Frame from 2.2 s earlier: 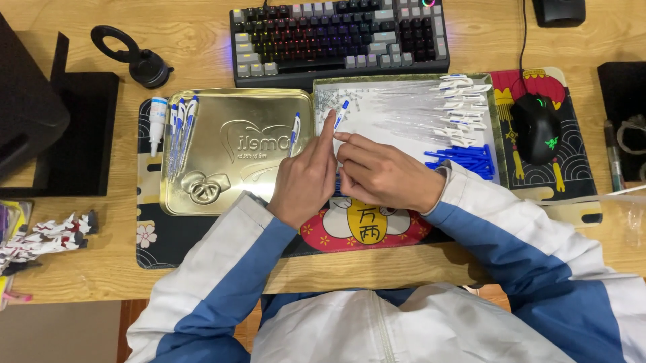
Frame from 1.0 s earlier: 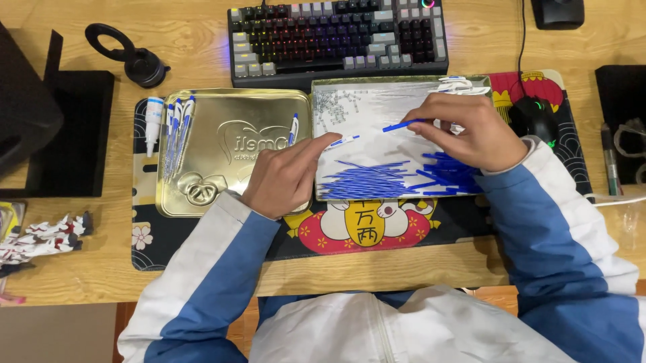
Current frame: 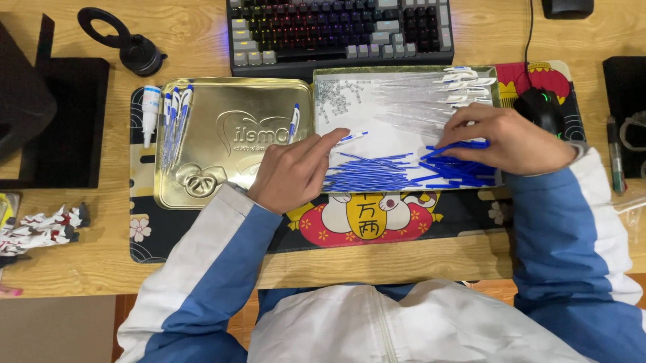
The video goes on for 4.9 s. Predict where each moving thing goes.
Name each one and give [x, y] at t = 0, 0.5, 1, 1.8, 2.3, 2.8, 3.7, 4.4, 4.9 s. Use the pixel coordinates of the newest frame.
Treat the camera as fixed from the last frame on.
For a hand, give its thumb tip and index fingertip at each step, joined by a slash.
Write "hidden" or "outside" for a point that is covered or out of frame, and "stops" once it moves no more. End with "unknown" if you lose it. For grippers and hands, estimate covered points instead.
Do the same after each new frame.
clear pen with white clip: [340, 141] [360, 158] [357, 153] [308, 104] [310, 103] [353, 132] [436, 85] stops
thin blue ink refill: [361, 134] [370, 143] [378, 151] [365, 125] [369, 159] hidden hidden hidden hidden
left hand: [321, 153]/[345, 131] [343, 164]/[365, 158] [335, 150]/[351, 145] [292, 119]/[307, 106] [296, 112]/[312, 106] [333, 139]/[350, 131] [368, 183]/[362, 166] [358, 173]/[358, 164] [314, 127]/[315, 117]
right hand: [449, 158]/[437, 146] [400, 164]/[392, 139] [383, 154]/[381, 149] [398, 128]/[397, 124] [383, 159]/[382, 156] [371, 143]/[364, 120] [451, 88]/[452, 80] [457, 86]/[448, 72] [450, 84]/[451, 73]

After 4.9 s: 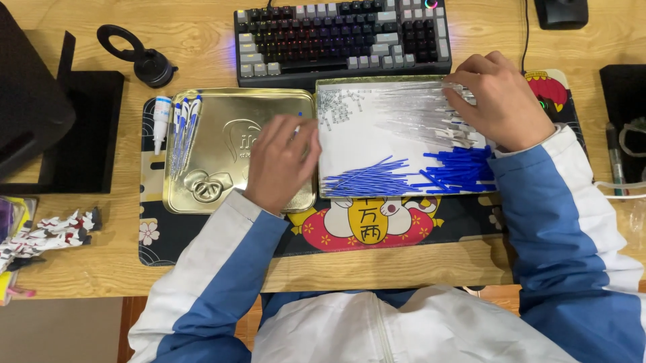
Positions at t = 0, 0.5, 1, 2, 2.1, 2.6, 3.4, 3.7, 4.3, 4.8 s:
clear pen with white clip: [298, 128] [293, 135] [310, 128] [331, 131] [333, 132] [333, 131] [340, 128] [340, 128] [352, 134] [362, 145]
blue pen plunger: [301, 115] [297, 115] [323, 106] [346, 114] [347, 116] [346, 116] [349, 115] [348, 115] [363, 119] [378, 118]
left hand: [316, 133]/[317, 124] [297, 138]/[293, 117] [311, 130]/[319, 114] [326, 144]/[335, 117] [329, 148]/[339, 118] [329, 149]/[338, 118] [331, 155]/[339, 118] [328, 158]/[338, 119] [337, 154]/[352, 122] [336, 156]/[363, 139]
right hand: [447, 91]/[449, 81] [442, 98]/[437, 86] [372, 155]/[373, 155] [337, 181]/[341, 179] [335, 180]/[341, 179] [339, 181]/[342, 181] [337, 177]/[343, 183] [336, 182]/[339, 177] [364, 131]/[376, 148] [361, 128]/[399, 156]

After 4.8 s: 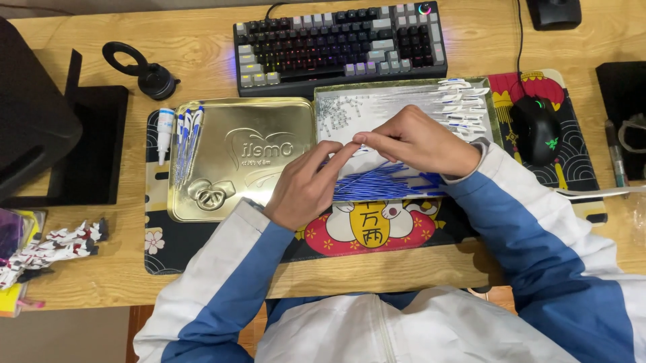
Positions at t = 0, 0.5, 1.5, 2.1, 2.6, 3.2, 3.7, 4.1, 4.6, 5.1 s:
clear pen with white clip: [353, 151] [334, 145] [364, 163] [323, 126] [316, 106] [374, 148] [431, 115] [453, 94] hidden hidden
blue pen plunger: [374, 124] [390, 123] hidden hidden hidden hidden hidden hidden hidden hidden
thin blue ink refill: hidden hidden hidden [373, 129] [376, 168] hidden hidden hidden hidden hidden
black computer mouse: [535, 131] [535, 131] [535, 131] [535, 131] [535, 131] [535, 131] [533, 125] [531, 122] [530, 119] [533, 131]
left hand: [334, 163]/[360, 145] [325, 151]/[340, 135] [349, 167]/[366, 166] [314, 133]/[331, 130] [309, 109]/[327, 106] [368, 153]/[382, 127] [367, 178]/[362, 172] stops
right hand: [358, 134]/[395, 161] [397, 117]/[407, 124] [392, 161]/[385, 142] [395, 133]/[398, 142] [391, 174]/[385, 164] [381, 151]/[378, 142] [449, 126]/[442, 108] [477, 94]/[478, 83] [512, 118]/[528, 82] [516, 137]/[524, 106]

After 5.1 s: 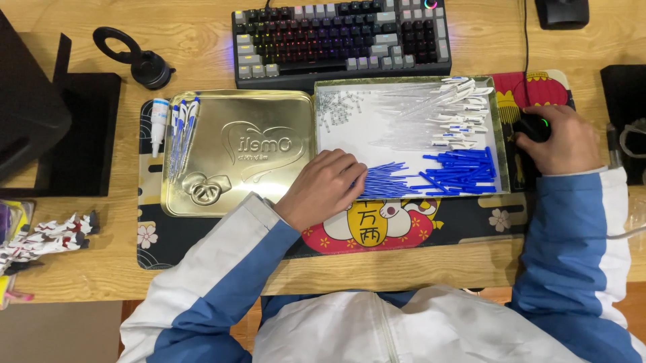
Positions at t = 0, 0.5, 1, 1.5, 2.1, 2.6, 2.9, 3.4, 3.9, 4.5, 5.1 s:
black computer mouse: [536, 133] [541, 128] [542, 127] [542, 127] [543, 127] [542, 126] [541, 126] [542, 127] [553, 126] [556, 151] [556, 151]
clear pen with white clip: hidden hidden hidden hidden hidden hidden hidden hidden hidden [187, 113] [240, 137]
left hand: [364, 177]/[362, 175] [364, 178]/[362, 175] [364, 178]/[362, 175] [363, 178]/[361, 176] [363, 178]/[361, 176] [363, 179]/[362, 177] [363, 178]/[361, 176] [363, 177]/[363, 173] [339, 157]/[343, 148] [223, 134]/[213, 120] [243, 135]/[238, 133]
right hand: [518, 138]/[528, 107] [525, 128]/[536, 100] [526, 125]/[538, 99] [526, 126]/[539, 101] [527, 126]/[539, 100] [526, 126]/[539, 100] [526, 126]/[539, 101] [527, 125]/[540, 100] [533, 106]/[562, 81] [399, 142]/[394, 143] [367, 165]/[366, 165]

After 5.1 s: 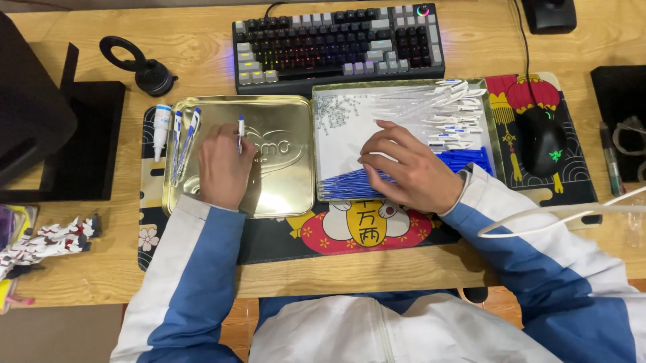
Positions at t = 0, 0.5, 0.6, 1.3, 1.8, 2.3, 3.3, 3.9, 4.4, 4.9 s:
clear pen with white clip: [240, 141] [341, 159] [337, 151] [330, 148] [329, 147] [334, 144] [343, 164] [337, 157] stops
blue pen plunger: [241, 119] [354, 139] [350, 132] [341, 128] [337, 126] [342, 129] [373, 149] [446, 162] hidden hidden
left hand: [243, 140]/[238, 138] [343, 151]/[357, 139] [344, 156]/[353, 131] [326, 157]/[340, 125] [330, 157]/[335, 125] [328, 166]/[337, 125] [339, 172]/[354, 154] [334, 169]/[340, 149] [335, 164]/[346, 145] [337, 165]/[348, 146]
right hand: [363, 165]/[362, 164] [334, 193]/[339, 196] [336, 190]/[341, 192] [335, 193]/[340, 194] [337, 196]/[344, 195] [332, 199]/[337, 192] [388, 141]/[395, 162] [455, 165]/[439, 163] [517, 104]/[539, 71] [515, 150]/[533, 100]

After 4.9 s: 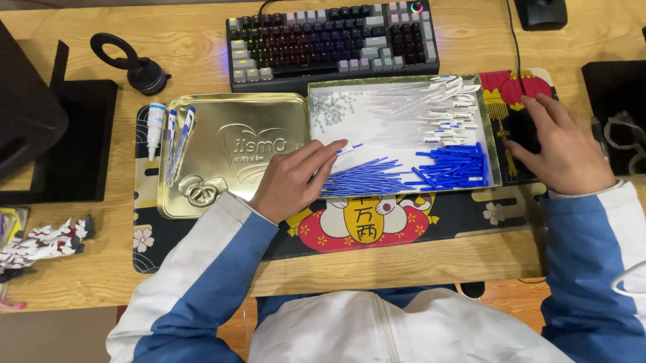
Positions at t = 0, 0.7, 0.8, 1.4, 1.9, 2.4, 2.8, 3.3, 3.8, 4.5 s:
clear pen with white clip: [336, 153] [347, 138] [345, 133] [308, 98] [340, 105] [405, 104] [430, 108] hidden hidden hidden
clear pen with white clip: [183, 140] [183, 140] [183, 140] [183, 140] [183, 140] [183, 140] [183, 140] [183, 140] [201, 132] [230, 119]
left hand: [333, 161]/[345, 142] [337, 132]/[348, 138] [333, 128]/[346, 134] [304, 101]/[316, 105] [325, 108]/[344, 97] [370, 159]/[377, 138] [366, 167]/[365, 155] [331, 127]/[328, 126] [217, 108]/[203, 96] [234, 119]/[230, 115]
right hand: [510, 144]/[527, 94] [362, 144]/[353, 136] [365, 140]/[357, 134] [376, 141]/[372, 140] [365, 136]/[361, 122] [414, 107]/[409, 99] [448, 107]/[443, 98] [369, 142]/[380, 156] [377, 146]/[354, 144] [371, 154]/[372, 172]

